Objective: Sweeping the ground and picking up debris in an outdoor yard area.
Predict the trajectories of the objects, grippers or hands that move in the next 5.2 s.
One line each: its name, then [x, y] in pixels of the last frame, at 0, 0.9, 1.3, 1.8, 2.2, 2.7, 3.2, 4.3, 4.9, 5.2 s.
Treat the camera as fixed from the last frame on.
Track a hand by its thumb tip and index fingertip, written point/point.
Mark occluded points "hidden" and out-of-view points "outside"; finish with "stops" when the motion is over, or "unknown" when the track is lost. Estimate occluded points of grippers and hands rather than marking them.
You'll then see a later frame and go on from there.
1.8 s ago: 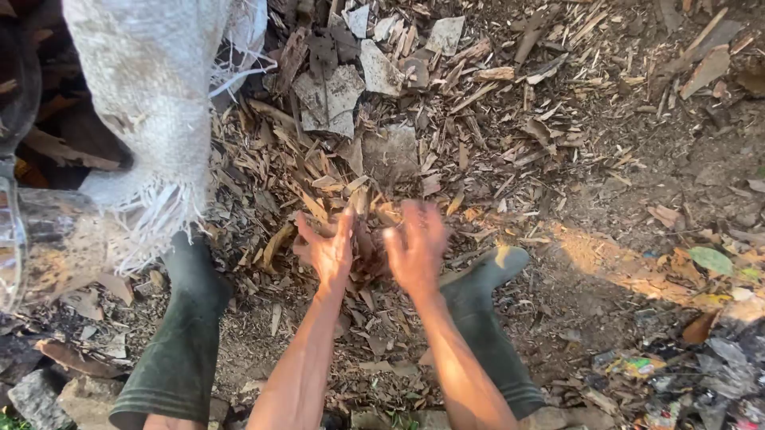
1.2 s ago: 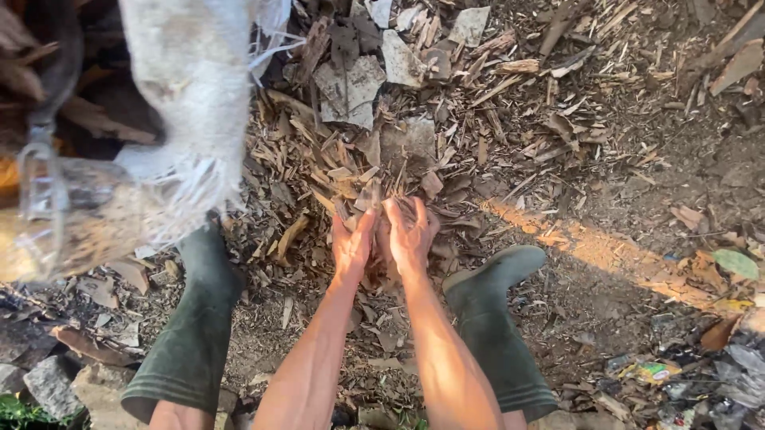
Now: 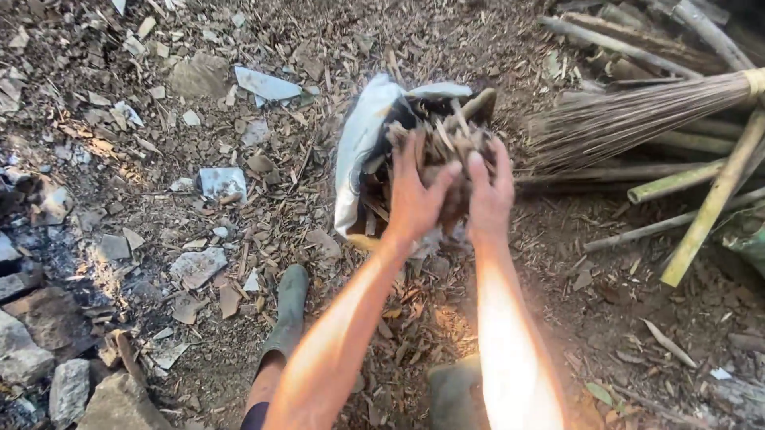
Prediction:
white woven sack: [400, 161] [404, 155] [407, 154] [379, 154] stops
broom with blue polka-dot handle: [693, 105] [693, 105] [693, 105] [693, 105] [693, 105] [693, 105] [693, 105] outside outside outside
left hand: [454, 170]/[408, 131] [335, 154]/[332, 151] [360, 173]/[329, 141] [493, 273]/[489, 240] [711, 412]/[700, 376] outside outside outside/[745, 88] [689, 102]/[675, 101] outside
right hand: [481, 157]/[492, 141] [377, 177]/[395, 145] [418, 184]/[433, 147] [667, 242]/[663, 214] outside outside outside outside outside outside

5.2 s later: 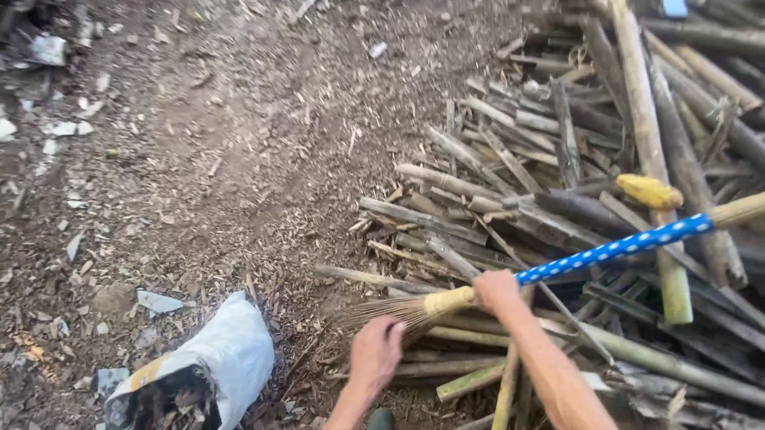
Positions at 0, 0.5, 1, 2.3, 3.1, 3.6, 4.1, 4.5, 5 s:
broom with blue polka-dot handle: [508, 284] [374, 268] [211, 241] outside outside outside outside outside outside
left hand: [400, 325]/[398, 322] [627, 281]/[591, 239] outside [325, 99]/[336, 98] outside outside outside outside outside
right hand: [481, 294]/[484, 295] [319, 303]/[319, 295] [257, 226]/[235, 248] outside outside outside outside outside outside

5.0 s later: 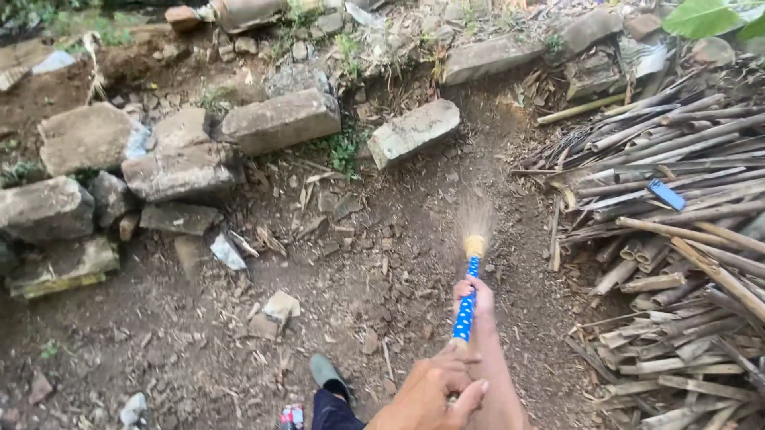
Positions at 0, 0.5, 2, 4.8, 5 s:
broom with blue polka-dot handle: [472, 272] [437, 228] [460, 36] outside outside
left hand: [482, 389]/[472, 401] [379, 312]/[374, 271] [383, 19]/[395, 12] unknown
right hand: [469, 273]/[471, 280] [450, 239]/[449, 246] [466, 80]/[458, 81] outside outside

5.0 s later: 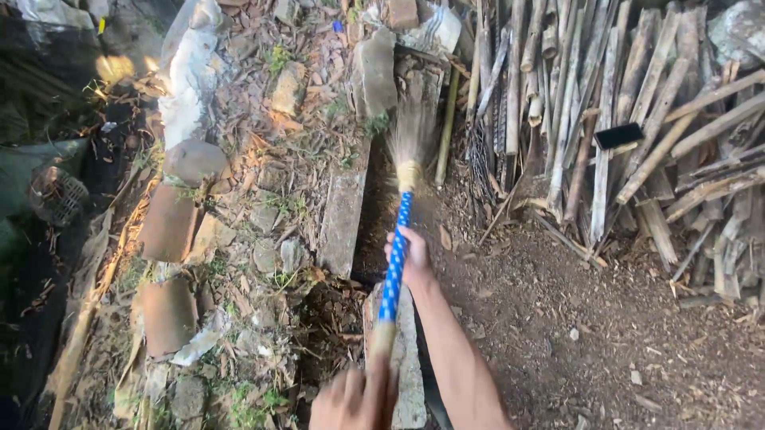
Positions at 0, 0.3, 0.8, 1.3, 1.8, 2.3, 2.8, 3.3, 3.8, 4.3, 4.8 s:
broom with blue polka-dot handle: [404, 211] [426, 253] [417, 267] [413, 256] [440, 249] [436, 260] [486, 332] [528, 387] [539, 408] outside outside
left hand: [391, 390]/[375, 365] [395, 383]/[380, 352] [385, 399]/[370, 373] [384, 391]/[374, 357] [418, 367]/[413, 336] [427, 408]/[413, 382] outside outside outside outside outside
right hand: [400, 227]/[399, 235] [416, 276]/[415, 279] [405, 285]/[404, 289] [402, 272]/[401, 278] [427, 253]/[430, 256] [422, 266]/[422, 271] [474, 323]/[470, 327] [498, 422]/[500, 429] [506, 400]/[501, 415] outside outside

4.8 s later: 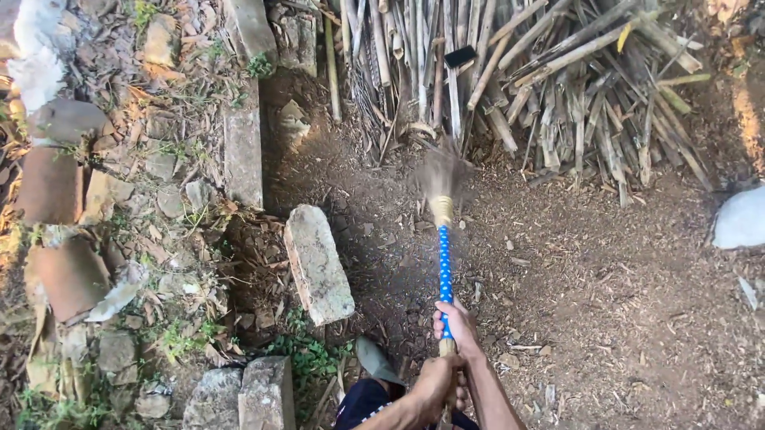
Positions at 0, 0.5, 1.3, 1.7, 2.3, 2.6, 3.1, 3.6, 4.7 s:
broom with blue polka-dot handle: [445, 244] [473, 303] [549, 340] [526, 292] [522, 284] [508, 254] [581, 286] [567, 223] [637, 290]
left hand: [459, 359]/[462, 372] [513, 390]/[521, 411] outside [572, 404]/[581, 429] [527, 370]/[528, 386] [514, 361]/[508, 378] [561, 360]/[556, 378] [553, 286]/[552, 301] [610, 368]/[605, 380]
right hand: [439, 303]/[442, 303] [477, 344]/[479, 348] [553, 384]/[555, 387] [531, 351]/[533, 350] [500, 324]/[502, 331] [500, 310]/[502, 309] [540, 322]/[540, 324] [541, 252]/[538, 250] [592, 325]/[593, 329]

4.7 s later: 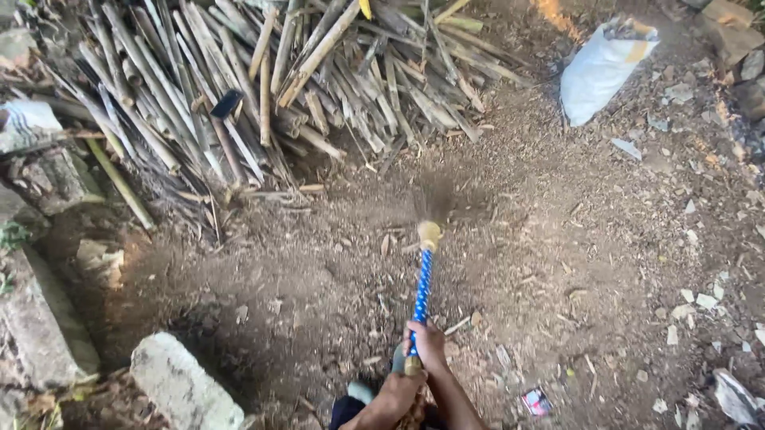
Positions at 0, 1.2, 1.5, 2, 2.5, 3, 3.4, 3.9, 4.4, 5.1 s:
broom with blue polka-dot handle: [426, 265] [383, 328] [459, 310] [484, 343] [521, 302] [567, 323] [581, 307] [570, 375] [519, 427] [525, 427]
left hand: [422, 372]/[421, 391] [447, 419]/outside [491, 413]/outside outside [592, 428]/outside [586, 414]/outside [588, 397]/[586, 416] outside [466, 421]/[460, 414] [443, 392]/[433, 384]
right hand: [408, 324]/[412, 326] [407, 375]/[411, 377] [463, 354]/[464, 357] [501, 388]/[503, 386] [535, 364]/[536, 361] [548, 364]/[544, 363] [561, 371]/[557, 383] [525, 397]/[523, 402] [468, 409]/[461, 408] [465, 393]/[464, 391]

